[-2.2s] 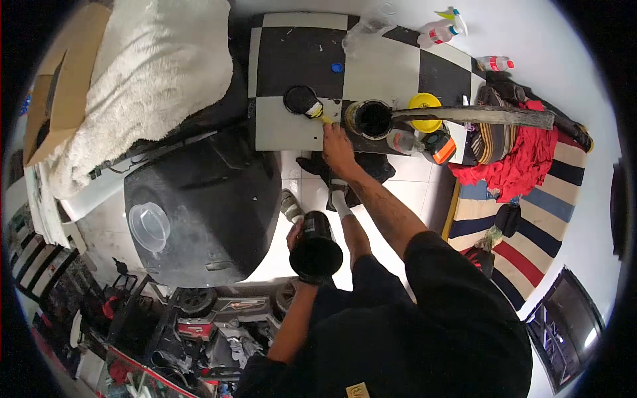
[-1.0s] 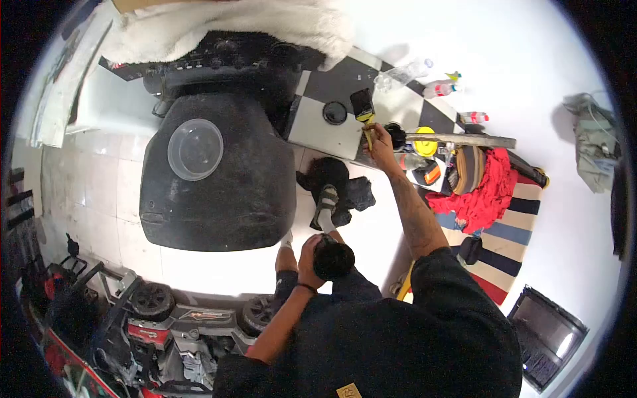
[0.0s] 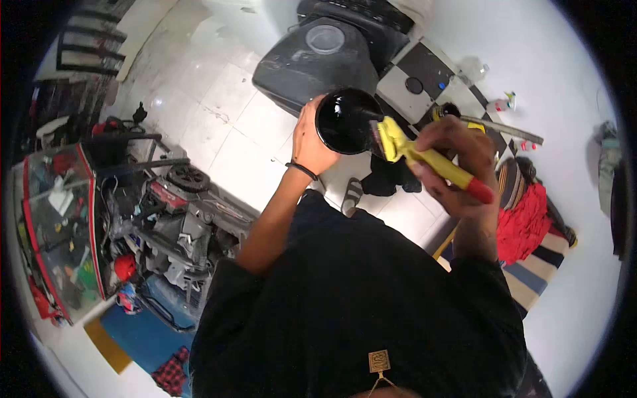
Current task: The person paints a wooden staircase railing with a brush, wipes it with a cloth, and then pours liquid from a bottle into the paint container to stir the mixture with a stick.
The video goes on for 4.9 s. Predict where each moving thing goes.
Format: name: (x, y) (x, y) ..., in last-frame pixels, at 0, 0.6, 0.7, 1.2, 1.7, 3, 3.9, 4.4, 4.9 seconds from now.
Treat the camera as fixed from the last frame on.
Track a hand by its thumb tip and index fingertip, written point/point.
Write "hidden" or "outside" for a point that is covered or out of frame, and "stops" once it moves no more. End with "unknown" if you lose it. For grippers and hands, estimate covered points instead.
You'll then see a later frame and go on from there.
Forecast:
black paint container: (347, 121) (174, 149) (157, 154) (128, 122) (118, 72) (90, 48) (80, 48) (81, 39) hidden
yellow paintbrush with red tip: (408, 149) (126, 163) (110, 168) (91, 127) (86, 64) (75, 45) (66, 49) hidden hidden
left hand: (346, 133)/(329, 99) (183, 152)/(158, 141) (165, 155)/(144, 146) (135, 121)/(119, 119) (123, 73)/(109, 75) (92, 47)/(87, 50) (82, 47)/(78, 50) (83, 37)/(81, 37) unknown
right hand: (416, 160)/(422, 147) (136, 163)/(137, 149) (119, 172)/(124, 158) (97, 129)/(101, 120) (91, 66)/(95, 60) (78, 47)/(79, 45) (69, 48)/(69, 48) unknown

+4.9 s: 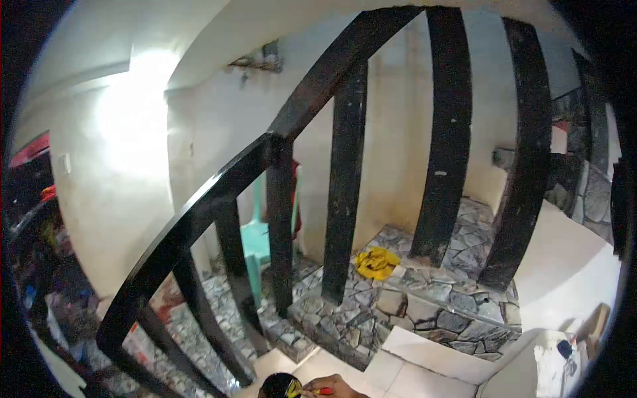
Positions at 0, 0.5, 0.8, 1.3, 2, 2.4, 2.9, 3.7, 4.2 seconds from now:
black paint container: (281, 387) (259, 357) (263, 362) (256, 361) (248, 365) (245, 366) stops
yellow paintbrush with red tip: (300, 391) (265, 364) (248, 355) (241, 355) (234, 355) stops
left hand: (303, 394)/(293, 379) (270, 368)/(271, 356) (265, 373)/(262, 355) (256, 371)/(254, 353) (251, 376)/(248, 358) (246, 376)/(241, 356) (244, 378)/(239, 360) (242, 375)/(239, 358) (242, 372)/(239, 357)
right hand: (305, 395)/(301, 389) (268, 367)/(271, 366) (249, 361)/(250, 358) (243, 359)/(246, 360) (234, 361)/(239, 361) (231, 365)/(235, 363) (228, 366)/(233, 365) (229, 365)/(233, 366) (236, 364)/(240, 364)

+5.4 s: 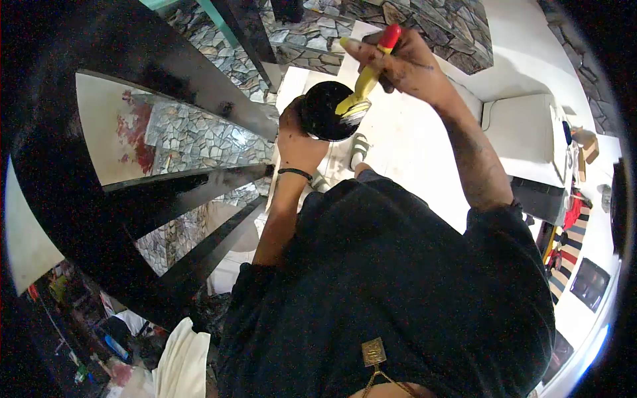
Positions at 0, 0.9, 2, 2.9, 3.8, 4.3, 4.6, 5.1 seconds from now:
black paint container: (330, 111) (330, 101) (344, 103) (344, 107) (342, 102) (313, 102) (312, 103) (323, 106)
yellow paintbrush with red tip: (358, 97) (364, 103) (387, 100) (387, 127) (388, 125) (419, 87) (404, 94) (415, 102)
left hand: (330, 123)/(312, 102) (332, 122)/(312, 96) (342, 120)/(323, 89) (342, 125)/(324, 95) (346, 123)/(324, 94) (330, 126)/(310, 101) (336, 128)/(323, 111) (343, 126)/(333, 112)
right hand: (362, 54)/(362, 61) (394, 77)/(389, 90) (421, 108)/(407, 105) (430, 171)/(406, 152) (425, 170)/(404, 152) (463, 103)/(447, 89) (445, 105)/(432, 91) (455, 114)/(434, 100)

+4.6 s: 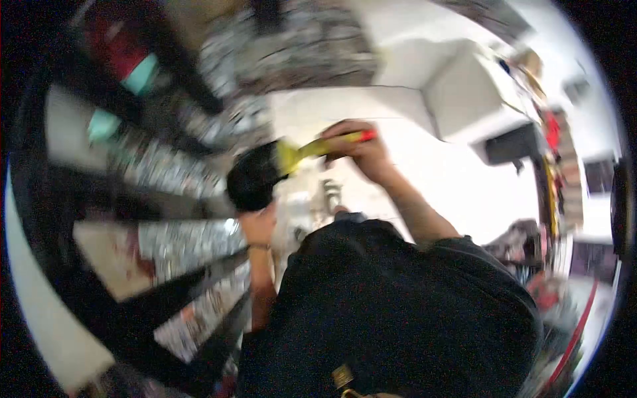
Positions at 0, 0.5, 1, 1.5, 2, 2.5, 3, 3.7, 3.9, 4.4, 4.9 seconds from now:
black paint container: (251, 186) (261, 184) (263, 173) (257, 173) (248, 164) (248, 159) (268, 187) (276, 207) (278, 210) stops
yellow paintbrush with red tip: (299, 153) (319, 150) (282, 134) (263, 125) (271, 146) (263, 114) (247, 101) (236, 99) (240, 102) (238, 98) (241, 92)
left hand: (277, 198)/(263, 187) (283, 193)/(272, 185) (277, 181)/(257, 174) (272, 181)/(249, 175) (266, 171)/(242, 168) (265, 161)/(247, 159) (285, 186)/(269, 183) (269, 213)/(270, 205) (275, 215)/(273, 209) (280, 213)/(274, 208) (295, 213)/(276, 209)
right hand: (335, 142)/(323, 136) (356, 140)/(335, 138) (308, 111)/(300, 121) (284, 95)/(281, 104) (300, 130)/(288, 133) (284, 111)/(276, 110) (261, 111)/(262, 110) (249, 109)/(249, 103) (251, 109)/(252, 104) (254, 109)/(256, 108) (258, 104)/(260, 100)

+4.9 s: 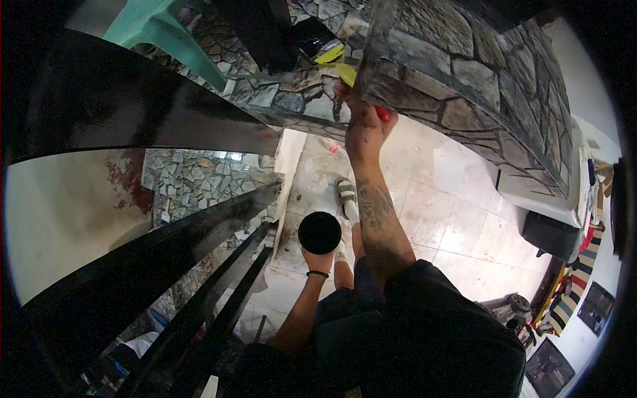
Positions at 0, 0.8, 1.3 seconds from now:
yellow paintbrush with red tip: (335, 61) (337, 65) (346, 73)
left hand: (335, 241)/(313, 225) (321, 238)/(319, 223) (333, 239)/(323, 224)
right hand: (357, 96)/(363, 89) (363, 97)/(371, 90) (368, 105)/(377, 96)

